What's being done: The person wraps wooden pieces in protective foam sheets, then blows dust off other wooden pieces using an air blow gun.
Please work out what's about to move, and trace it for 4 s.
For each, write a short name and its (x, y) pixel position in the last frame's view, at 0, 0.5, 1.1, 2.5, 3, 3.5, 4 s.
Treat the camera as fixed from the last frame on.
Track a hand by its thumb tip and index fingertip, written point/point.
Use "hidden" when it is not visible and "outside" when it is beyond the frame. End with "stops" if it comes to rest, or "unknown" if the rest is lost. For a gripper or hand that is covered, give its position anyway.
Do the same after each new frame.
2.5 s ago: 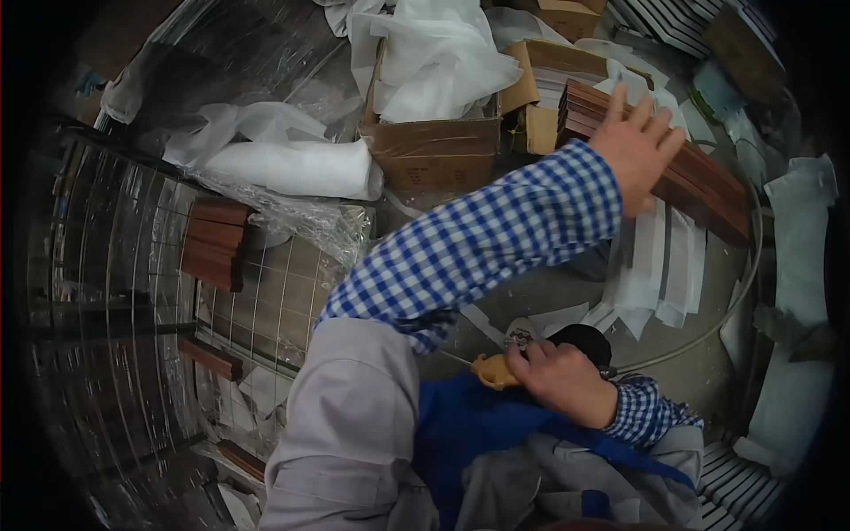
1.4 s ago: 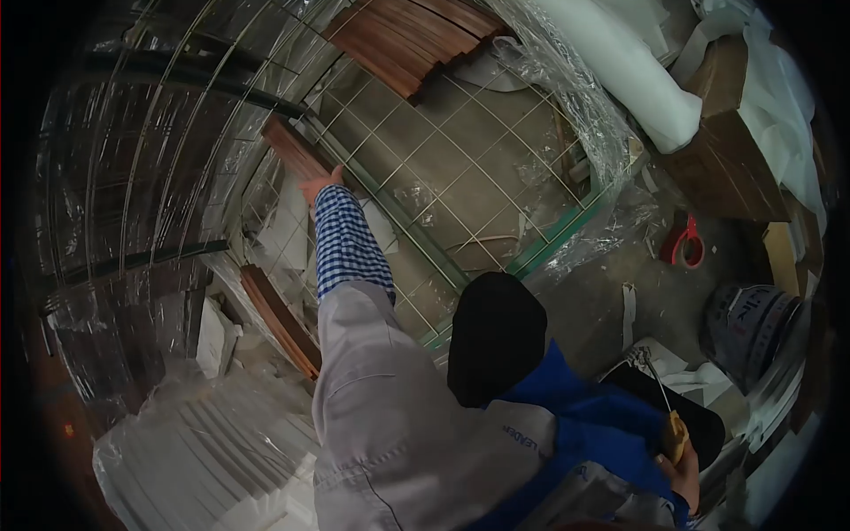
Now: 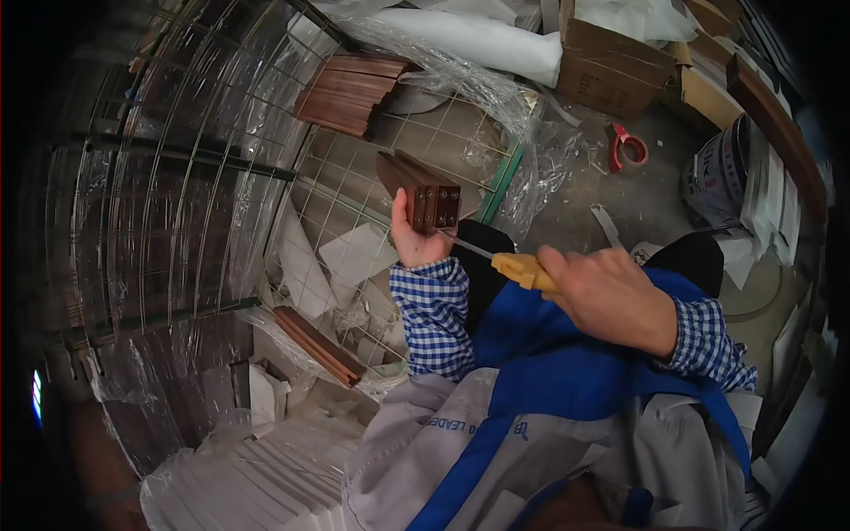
yellow air blow gun: (523, 271) (566, 247) (577, 252) (704, 214) (680, 253) (685, 229) (697, 280)
bundle of curved wooden slats: (418, 190) (438, 187) (454, 185) (556, 102) (539, 166) (548, 170) (819, 199)
left hand: (398, 190)/(414, 177) (406, 187)/(419, 175) (430, 198)/(442, 188) (539, 158)/(478, 105) (506, 174)/(480, 132) (515, 182)/(500, 138) (671, 166)/(698, 116)
right hand: (554, 282)/(565, 259) (582, 293)/(592, 269) (596, 278)/(607, 246) (688, 251)/(668, 215) (683, 288)/(685, 238) (674, 286)/(673, 261) (694, 303)/(682, 289)

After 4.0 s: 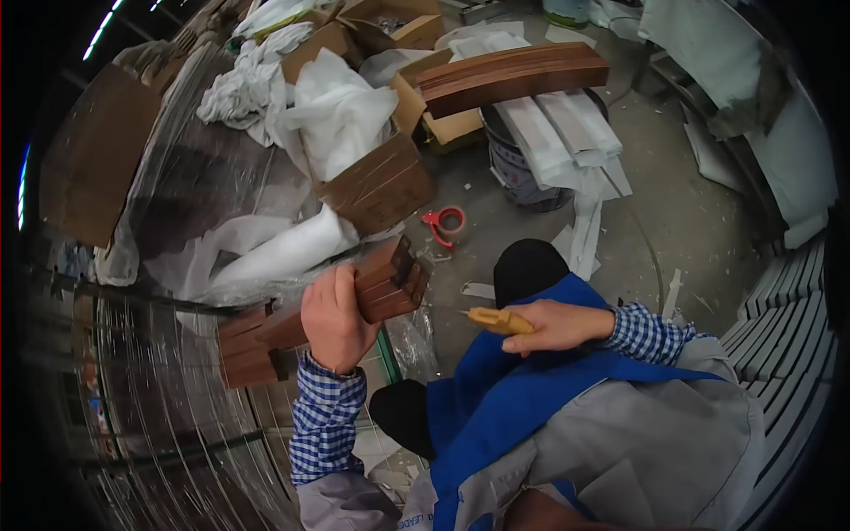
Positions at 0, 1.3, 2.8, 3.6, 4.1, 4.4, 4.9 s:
yellow air blow gun: (501, 321) (495, 300) (486, 331) (467, 336) (445, 351) (400, 398) (374, 419)
bundle of curved wooden slats: (348, 299) (508, 57) hidden hidden hidden hidden hidden
bundle of curved wooden slats: (250, 368) (250, 368) (249, 369) (269, 390) (279, 393) (299, 399) (312, 406)
left hand: (384, 298)/(350, 262) (535, 113)/(534, 66) (269, 358)/(256, 364) (300, 395)/(275, 404) (296, 391)/(287, 413) (282, 400)/(293, 400) (291, 415)/(298, 404)
right hand: (503, 347)/(502, 335) (500, 324)/(485, 303) (485, 354)/(485, 337) (463, 358)/(470, 342) (446, 370)/(448, 353) (407, 412)/(395, 388) (395, 441)/(374, 417)

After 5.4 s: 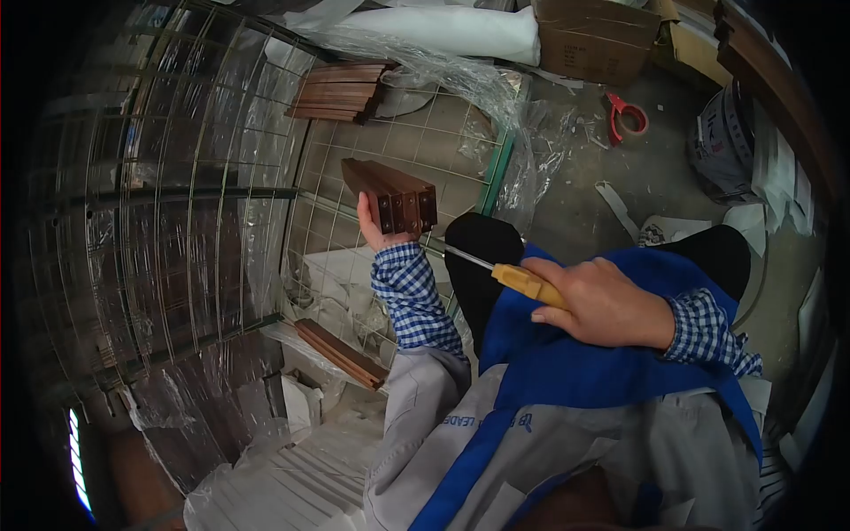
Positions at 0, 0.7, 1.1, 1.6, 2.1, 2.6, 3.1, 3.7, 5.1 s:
yellow air blow gun: (527, 284) (540, 256) (596, 215) (599, 183) (579, 233) (635, 283) (629, 306) (611, 274) (711, 222)
bundle of curved wooden slats: (390, 195) (402, 201) (409, 193) (542, 298) (545, 329) (423, 244) (404, 202) (412, 214) (459, 153)
left hand: (360, 195)/(372, 178) (376, 195)/(389, 183) (437, 262)/(435, 226) (491, 378)/(486, 315) (529, 350)/(509, 310) (414, 236)/(377, 219) (403, 216)/(361, 200) (404, 221)/(387, 199) (436, 171)/(427, 125)
right hand: (541, 307)/(535, 254) (547, 295)/(543, 243) (593, 256)/(582, 227) (595, 192)/(593, 196) (574, 247)/(572, 238) (634, 344)/(595, 255) (635, 343)/(626, 273) (617, 314)/(616, 267) (711, 246)/(686, 224)

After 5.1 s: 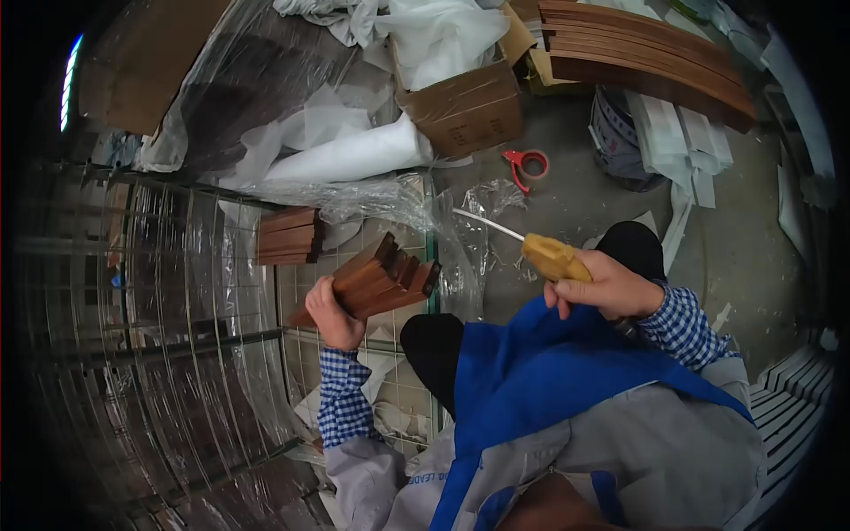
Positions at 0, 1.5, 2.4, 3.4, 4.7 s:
yellow air blow gun: (555, 260) (572, 263) (596, 220) (642, 193) (537, 314)
bundle of curved wooden slats: (365, 285) (498, 42) (663, 25) hidden (631, 31)
single curved wooden slat: hidden hidden (639, 123) (639, 123) (449, 233)
left hand: (357, 303)/(332, 277) (509, 122)/(476, 36) (680, 51)/(657, 0) (480, 126)/(472, 112) (449, 254)/(455, 263)
right hand: (553, 286)/(538, 272) (572, 286)/(562, 281) (600, 244)/(579, 218) (629, 217)/(620, 184) (543, 335)/(532, 294)

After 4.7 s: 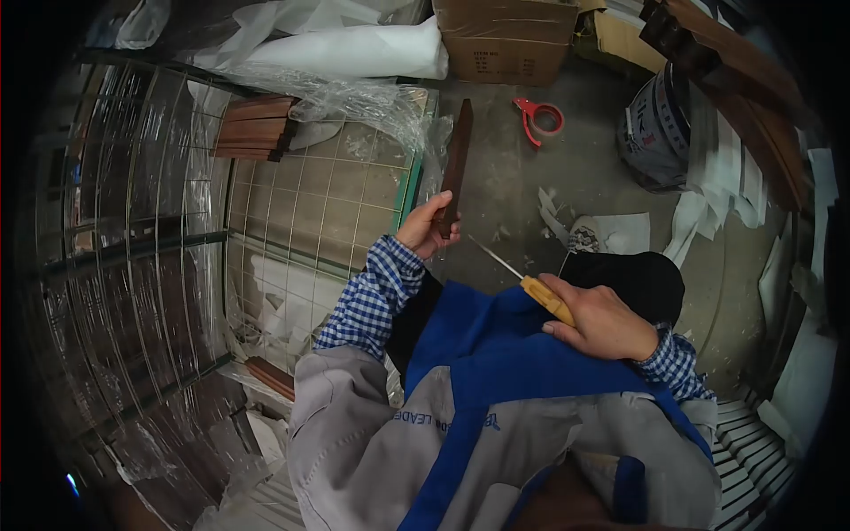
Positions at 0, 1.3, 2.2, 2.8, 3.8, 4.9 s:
yellow air blow gun: (547, 300) (572, 268) (580, 257) (507, 216) (335, 127) (327, 102)
single curved wooden slat: (456, 166) (805, 154) (776, 110) (776, 110) hidden hidden
left hand: (448, 190)/(451, 202) (764, 140)/(804, 138) (709, 139)/(749, 110) (477, 94)/(417, 48) (295, 186)/(269, 191) (272, 144)/(261, 154)
right hand: (548, 328)/(546, 274) (568, 303)/(581, 247) (573, 289)/(587, 227) (510, 252)/(513, 194) (338, 142)/(337, 139) (322, 117)/(329, 116)

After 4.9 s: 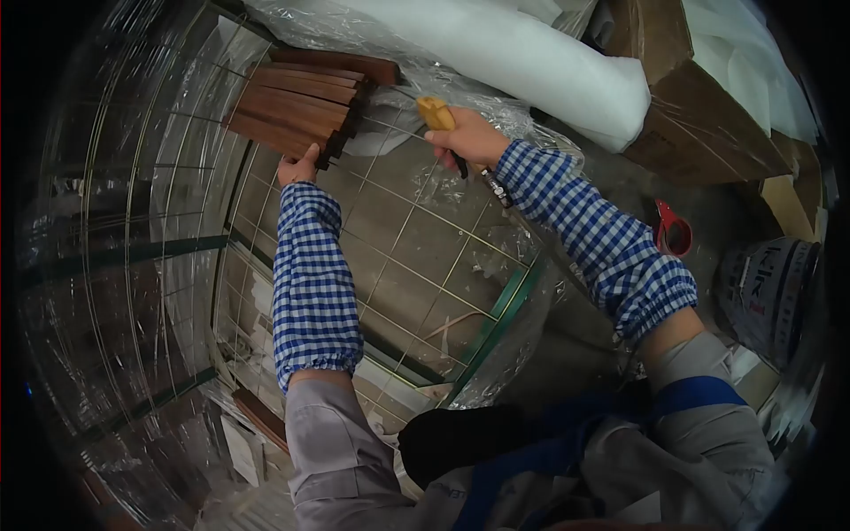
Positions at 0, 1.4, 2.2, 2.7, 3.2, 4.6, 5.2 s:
yellow air blow gun: (437, 115) (421, 113) (407, 110) (423, 126) (421, 208) (482, 211) (464, 264)
bundle of curved wooden slats: (282, 129) (281, 109) (281, 109) (281, 109) (281, 109) (268, 137) (268, 132)
single curved wooden slat: (336, 65) (325, 66) (317, 68) stops
left hand: (316, 143)/(295, 151) (367, 76)/(346, 63) (349, 67)/(345, 61) (351, 67)/(346, 61) (293, 133)/(266, 134) (310, 138)/(264, 153) (298, 126)/(269, 154)
right hand: (423, 139)/(431, 139) (412, 132)/(423, 124) (402, 129)/(415, 126) (409, 145)/(420, 127) (418, 219)/(423, 192) (470, 239)/(470, 216) (462, 294)/(457, 253)

